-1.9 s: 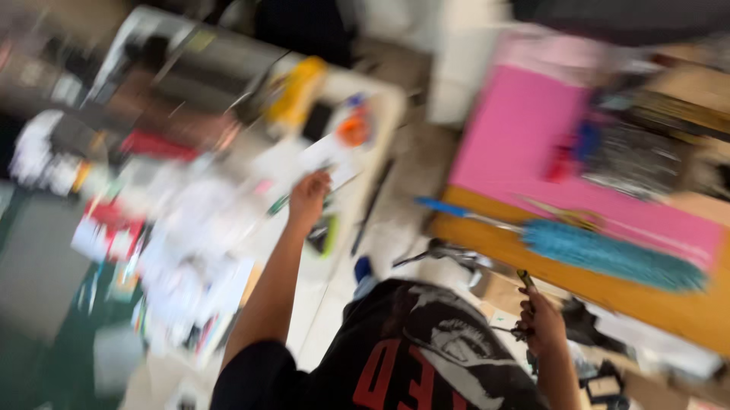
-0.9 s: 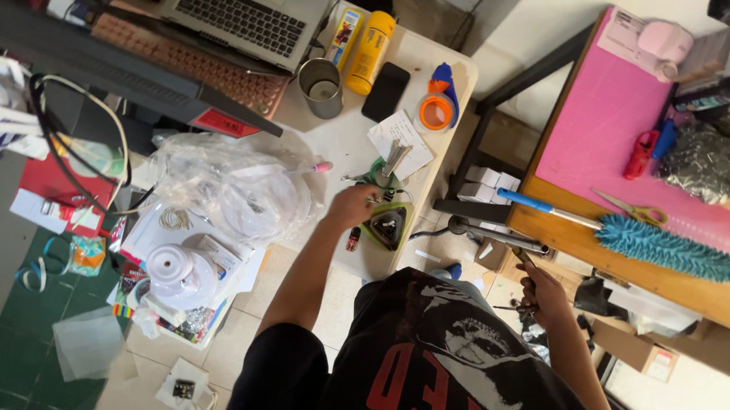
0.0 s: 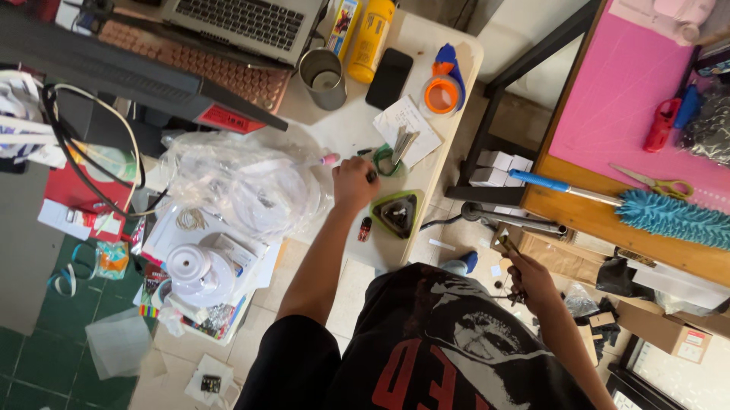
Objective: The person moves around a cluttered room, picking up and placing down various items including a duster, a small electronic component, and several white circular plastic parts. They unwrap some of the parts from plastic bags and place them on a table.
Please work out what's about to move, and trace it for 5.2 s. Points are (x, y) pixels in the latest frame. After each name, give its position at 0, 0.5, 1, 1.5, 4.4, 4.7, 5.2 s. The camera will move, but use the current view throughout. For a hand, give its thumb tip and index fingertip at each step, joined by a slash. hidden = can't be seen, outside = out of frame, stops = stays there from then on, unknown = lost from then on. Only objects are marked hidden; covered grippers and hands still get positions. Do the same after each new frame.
yellow-black handled hand tools: (510, 253) (511, 255) (515, 262) (496, 247) outside outside (578, 198)
bunch of green straps with metal clips: (370, 173) (356, 179) (357, 181) (399, 186) hidden hidden hidden
small red and black buckle strap: (365, 229) (364, 223) (347, 194) hidden hidden hidden hidden
left hand: (377, 179)/(371, 169) (372, 232)/(359, 219) (350, 182)/(351, 183) (396, 186)/(403, 178) outside (714, 138)/(701, 129) (598, 221)/(578, 210)
right hand: (515, 254)/(505, 258) (517, 258)/(506, 261) (518, 264)/(507, 267) (484, 260)/(492, 267) outside outside (588, 179)/(568, 186)

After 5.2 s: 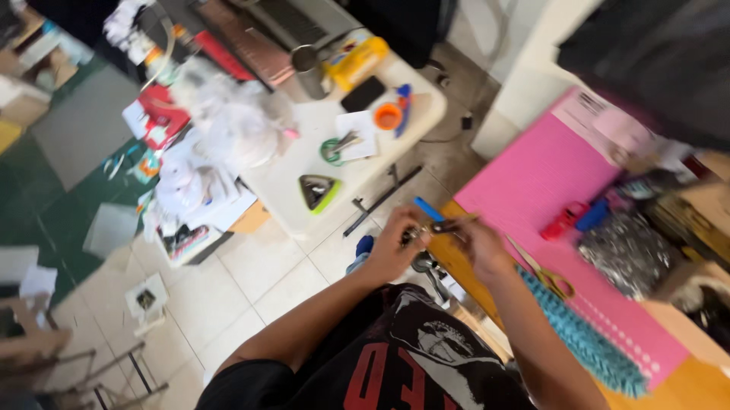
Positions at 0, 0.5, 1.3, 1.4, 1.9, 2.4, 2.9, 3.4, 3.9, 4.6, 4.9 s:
white handwritten paper note: (357, 136) (357, 136) (357, 136) (357, 136) (341, 121) (365, 208) (426, 313) (546, 318) (522, 375) (442, 260) (301, 133)
yellow-black handled hand tools: (439, 228) (264, 184) (290, 172) stops
grey metal snips: (347, 141) (347, 141) (351, 135) (333, 136) (329, 134) stops
small pale yellow block: hidden hidden hidden hidden (368, 150) (368, 150) (372, 146) (440, 191) (594, 183) (602, 178) (602, 178)
left hand: (428, 238)/(423, 227) (281, 172)/(270, 173) (349, 146)/(350, 131) (336, 149)/(338, 134) (335, 130)/(339, 127) (338, 194)/(346, 189) (382, 155)/(380, 139) (448, 196)/(444, 193) (611, 193)/(594, 178) (420, 240)/(423, 235) (286, 147)/(288, 148)
right hand: (458, 219)/(444, 222) (418, 220)/(410, 228) (407, 299)/(401, 299) (409, 311)/(402, 310) (392, 285)/(386, 284) (370, 226)/(380, 215) (431, 319)/(442, 317) (537, 342)/(546, 329) (511, 387)/(521, 383) (464, 278)/(471, 274) (439, 245)/(444, 235)

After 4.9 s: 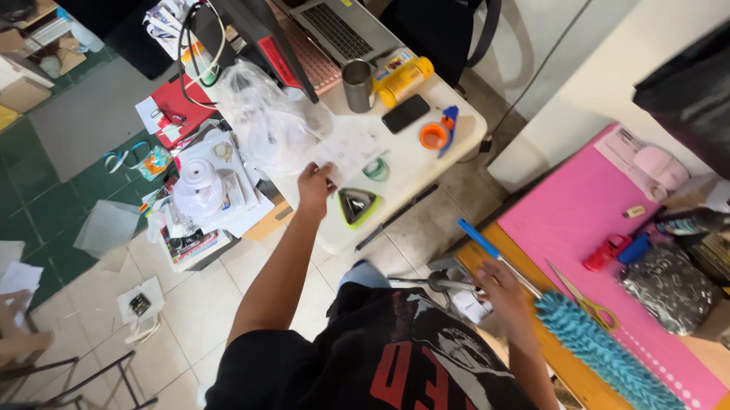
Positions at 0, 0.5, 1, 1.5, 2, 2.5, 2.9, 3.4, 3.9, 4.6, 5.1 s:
blue microfiber duster: (568, 325) (568, 325) (568, 325) (568, 325) (570, 335) (579, 360) outside outside outside (69, 336) (198, 231)
left hand: (334, 162)/(334, 162) (304, 146)/(300, 141) (321, 220)/(322, 214) (363, 291)/(369, 280) (489, 297)/(517, 274) (533, 336)/(543, 327) (505, 405)/(506, 402) outside outside (103, 385)/(95, 377) outside
right hand: (481, 272)/(484, 262) (447, 281)/(448, 279) (391, 259)/(395, 256) outside outside outside outside outside/(269, 405) (172, 396)/(177, 397) (96, 361)/(109, 361) (197, 273)/(205, 276)

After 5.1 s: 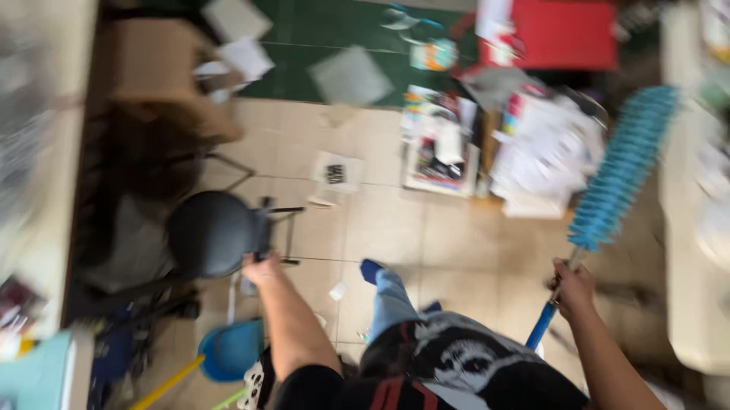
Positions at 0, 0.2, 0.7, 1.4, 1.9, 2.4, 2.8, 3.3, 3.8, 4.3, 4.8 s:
blue microfiber duster: (594, 225) (597, 300) outside outside hidden hidden hidden hidden hidden hidden hidden
small black circuit board: (335, 174) (335, 174) (335, 174) (335, 174) (335, 174) (335, 174) (335, 174) (335, 174) (335, 173) (376, 180) (344, 37)
left hand: (236, 236)/(241, 228) (248, 228)/(254, 221) (363, 252)/(359, 249) (476, 240)/(466, 226) (439, 246)/(433, 231) (354, 224)/(346, 219) (344, 190)/(329, 179) (342, 173)/(338, 165) (339, 167)/(333, 154) (373, 191)/(369, 163) (339, 55)/(311, 13)
right hand: (553, 258)/(554, 264) (568, 326)/(564, 333) outside outside (519, 275)/(525, 259) (424, 218)/(426, 207) (375, 196)/(379, 180) (380, 192)/(379, 180) (372, 182)/(372, 173) (373, 171)/(378, 164) (363, 49)/(363, 56)

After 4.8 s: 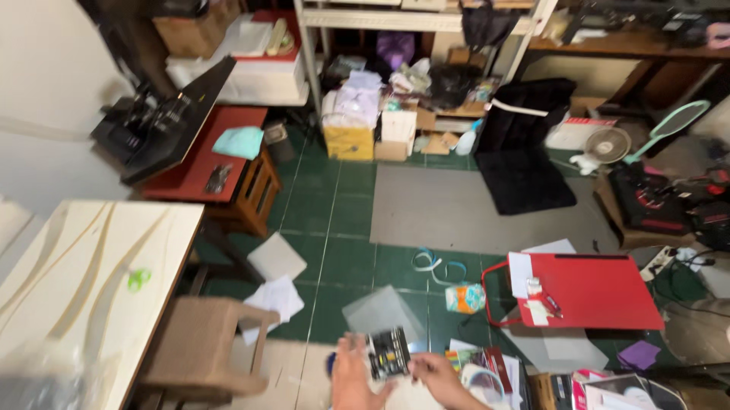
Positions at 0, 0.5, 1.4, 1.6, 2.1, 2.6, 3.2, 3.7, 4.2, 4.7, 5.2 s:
small black circuit board: (388, 353) (367, 211) (463, 95) (501, 85) (577, 67) (589, 46) (578, 42) (578, 42) hidden hidden hidden
left hand: (383, 379)/(357, 338) (345, 224)/(351, 223) (443, 99)/(446, 103) (480, 89)/(484, 93) (510, 87)/(509, 94) (476, 93)/(473, 96) (450, 107)/(446, 109) (449, 86)/(442, 87) (413, 135)/(402, 136) (395, 217)/(388, 228) (429, 321)/(429, 333)
right hand: (407, 364)/(407, 367) (383, 223)/(380, 223) (472, 105)/(472, 104) (504, 102)/(507, 101) (575, 87)/(578, 86) (592, 58)/(591, 60) (591, 56)/(584, 62) (522, 95)/(523, 102) (426, 100)/(420, 99) (366, 179)/(358, 184) (293, 313)/(285, 325)

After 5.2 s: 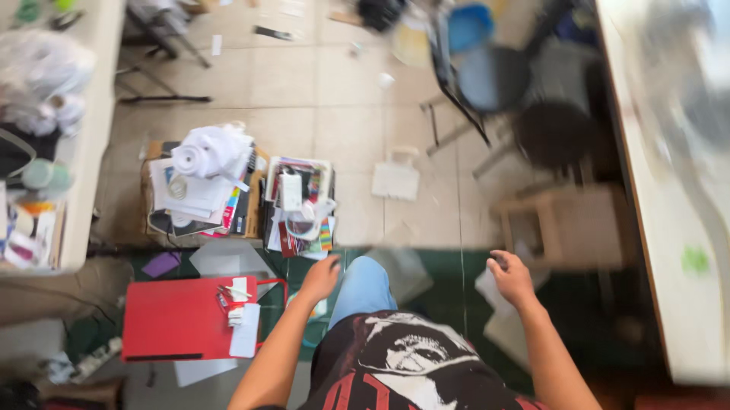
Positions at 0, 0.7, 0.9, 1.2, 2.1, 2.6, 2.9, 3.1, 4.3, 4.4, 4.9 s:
clear plastic bag: (43, 68) (43, 68) (43, 68) (43, 68) (26, 89) outside outside outside outside outside outside
left hand: (339, 266)/(339, 255) (287, 65)/(289, 61) (263, 45)/(263, 42) (239, 37)/(234, 42) outside/(15, 95) outside outside outside outside outside outside
right hand: (485, 260)/(490, 249) (389, 59)/(391, 55) outside outside outside outside outside outside outside outside outside

